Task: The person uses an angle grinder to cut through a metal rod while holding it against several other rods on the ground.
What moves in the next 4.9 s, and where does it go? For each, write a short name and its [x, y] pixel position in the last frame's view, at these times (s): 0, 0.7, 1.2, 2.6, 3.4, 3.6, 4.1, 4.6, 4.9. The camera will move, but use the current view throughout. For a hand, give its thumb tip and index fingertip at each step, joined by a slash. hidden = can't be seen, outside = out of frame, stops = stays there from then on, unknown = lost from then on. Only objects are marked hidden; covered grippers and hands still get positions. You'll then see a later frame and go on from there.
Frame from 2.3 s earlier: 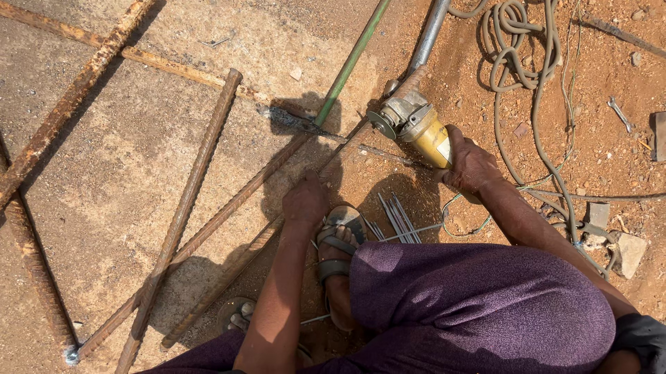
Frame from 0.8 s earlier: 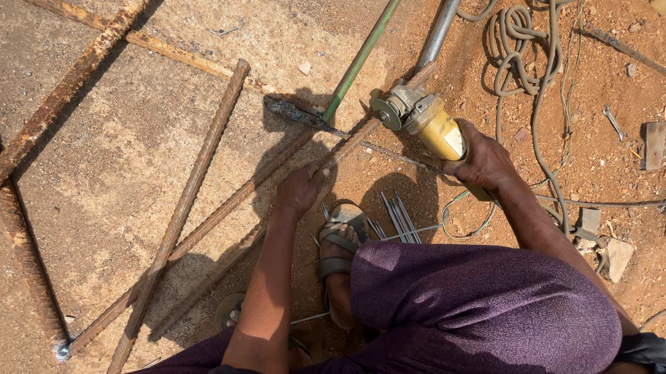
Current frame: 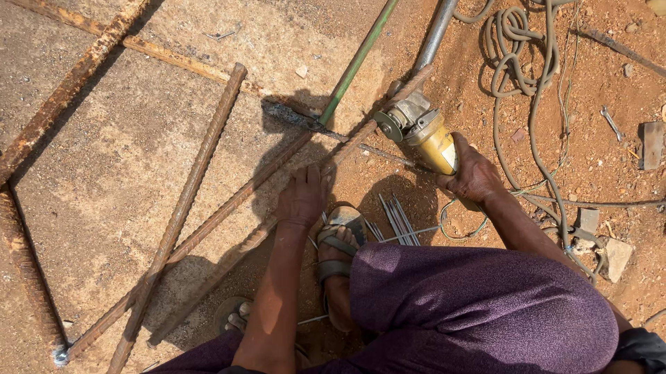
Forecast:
yellow angle grinder: [427, 137] [428, 141] [428, 141] [423, 140] [420, 139] [420, 138] [442, 133] [427, 130] [423, 127]
left hand: [331, 178]/[317, 167] [332, 181]/[319, 174] [330, 173]/[319, 183] [330, 168]/[321, 184] [329, 169]/[320, 182] [332, 171]/[322, 178] [326, 168]/[318, 174] [333, 171]/[323, 180] [329, 172]/[320, 185]
right hand: [438, 183]/[452, 135] [441, 188]/[454, 138] [436, 187]/[455, 138] [430, 188]/[451, 140] [425, 188]/[448, 140] [424, 187]/[449, 135] [439, 177]/[464, 132] stops

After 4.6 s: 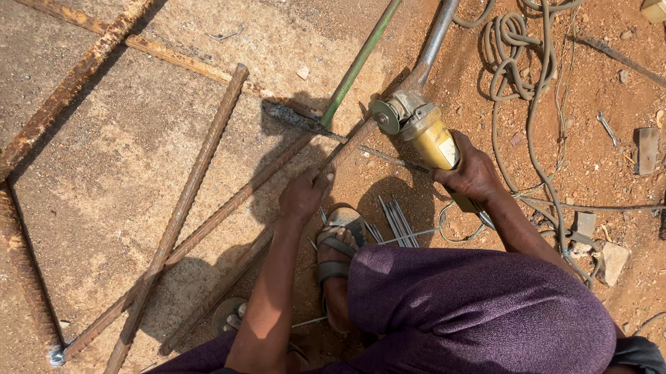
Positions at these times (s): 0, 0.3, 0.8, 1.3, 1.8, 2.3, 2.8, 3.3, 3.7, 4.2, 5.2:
left hand: [333, 172]/[322, 181] [329, 173]/[319, 186] [322, 166]/[317, 174] [327, 178]/[313, 181] [324, 176]/[312, 179] [324, 174]/[312, 175] [322, 176]/[311, 183] [321, 173]/[307, 180] [321, 171]/[309, 175] [321, 172]/[308, 178] [323, 176]/[309, 166]
right hand: [432, 178]/[449, 133] [434, 178]/[443, 132] [436, 189]/[447, 142] [432, 181]/[447, 134] [420, 176]/[435, 129] [428, 180]/[441, 126] [431, 186]/[444, 134] [427, 184]/[443, 135] [423, 178]/[435, 126] [419, 176]/[438, 126] [426, 178]/[442, 129]

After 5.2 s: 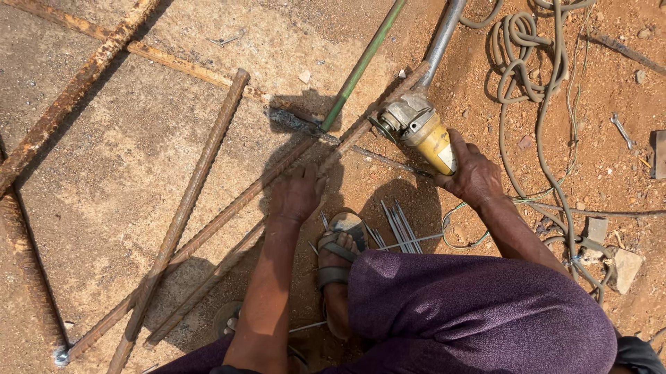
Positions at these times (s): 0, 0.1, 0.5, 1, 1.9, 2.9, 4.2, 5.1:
yellow angle grinder: [427, 135] [427, 134] [423, 125] [428, 127] [427, 134] [429, 134] [425, 150] [429, 143]
left hand: [327, 178]/[314, 168] [328, 177]/[315, 166] [329, 174]/[319, 177] [331, 174]/[321, 176] [328, 166]/[319, 184] [328, 164]/[317, 187] [327, 164]/[315, 180] [328, 171]/[317, 171]
right hand: [433, 181]/[450, 131] [433, 182]/[450, 129] [431, 173]/[448, 122] [439, 177]/[452, 123] [433, 179]/[453, 130] [434, 183]/[454, 132] [440, 192]/[452, 147] [438, 187]/[455, 138]

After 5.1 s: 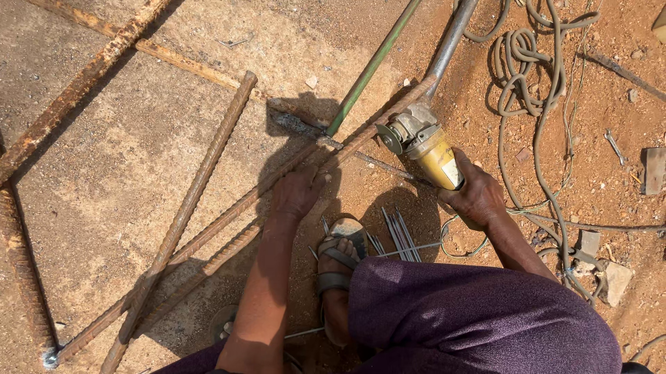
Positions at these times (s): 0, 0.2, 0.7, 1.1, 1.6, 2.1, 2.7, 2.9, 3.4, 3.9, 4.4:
yellow angle grinder: [430, 152] [430, 151] [430, 149] [429, 148] [423, 146] [425, 144] [423, 142] [423, 142] [421, 141] [420, 140] [412, 129]
left hand: [329, 176]/[317, 175] [330, 175]/[318, 176] [327, 166]/[317, 184] [329, 174]/[312, 154] [324, 171]/[314, 170] [330, 173]/[311, 180] [325, 175]/[310, 171] [325, 174]/[310, 173] [324, 172]/[311, 182] [327, 173]/[309, 173] [328, 172]/[311, 174]
right hand: [438, 195]/[456, 148] [435, 194]/[456, 148] [434, 194]/[455, 146] [434, 191]/[453, 146] [433, 188]/[448, 141] [431, 189]/[450, 141] [428, 187]/[444, 139] [431, 186]/[448, 139] [427, 186]/[446, 137] [428, 186]/[444, 134] [420, 178]/[437, 121]

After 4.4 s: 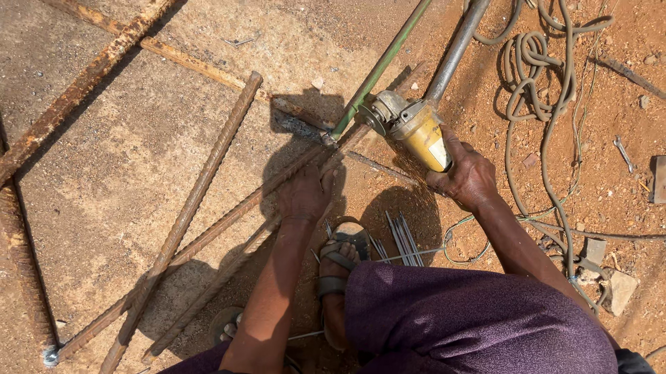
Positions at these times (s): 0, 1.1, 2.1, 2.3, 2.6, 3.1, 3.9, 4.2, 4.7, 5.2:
yellow angle grinder: [418, 131] [436, 164] [433, 161] [434, 158] [434, 159] [431, 158] [431, 160] [431, 159] [428, 161] [429, 154]
rusty ribbed metal rod: [329, 166] [341, 171] [337, 172] [337, 171] [336, 172] [336, 172] stops
left hand: [332, 173]/[315, 174] [343, 173]/[331, 185] [339, 175]/[326, 185] [339, 176]/[326, 186] [339, 176]/[326, 185] [339, 176]/[325, 185] [340, 175]/[325, 185] [338, 176]/[325, 184] stops
right hand: [425, 182]/[444, 123] [449, 204]/[462, 156] [444, 205]/[461, 157] [444, 203]/[461, 154] [443, 202]/[459, 155] [442, 201]/[458, 152] [437, 205]/[460, 157] [437, 205]/[460, 157] [434, 202]/[458, 158] [434, 199]/[458, 152]

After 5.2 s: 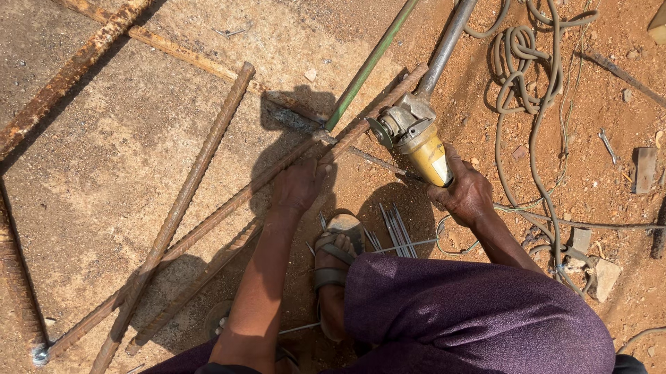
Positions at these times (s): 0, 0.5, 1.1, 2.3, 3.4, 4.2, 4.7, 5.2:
yellow angle grinder: [421, 148] [421, 146] [422, 144] [422, 141] [415, 136] [414, 133] [416, 134] [411, 119]
left hand: [329, 166]/[315, 175] [328, 166]/[315, 171] [327, 165]/[315, 171] [329, 165]/[315, 171] [325, 159]/[311, 159] [327, 158]/[316, 150] [329, 157]/[317, 165] [324, 159]/[315, 161]
right hand: [426, 191]/[450, 145] [428, 190]/[449, 142] [428, 190]/[449, 140] [426, 187]/[447, 139] [421, 183]/[441, 135] [425, 182]/[442, 132] [421, 183]/[440, 133] [416, 171]/[439, 117]

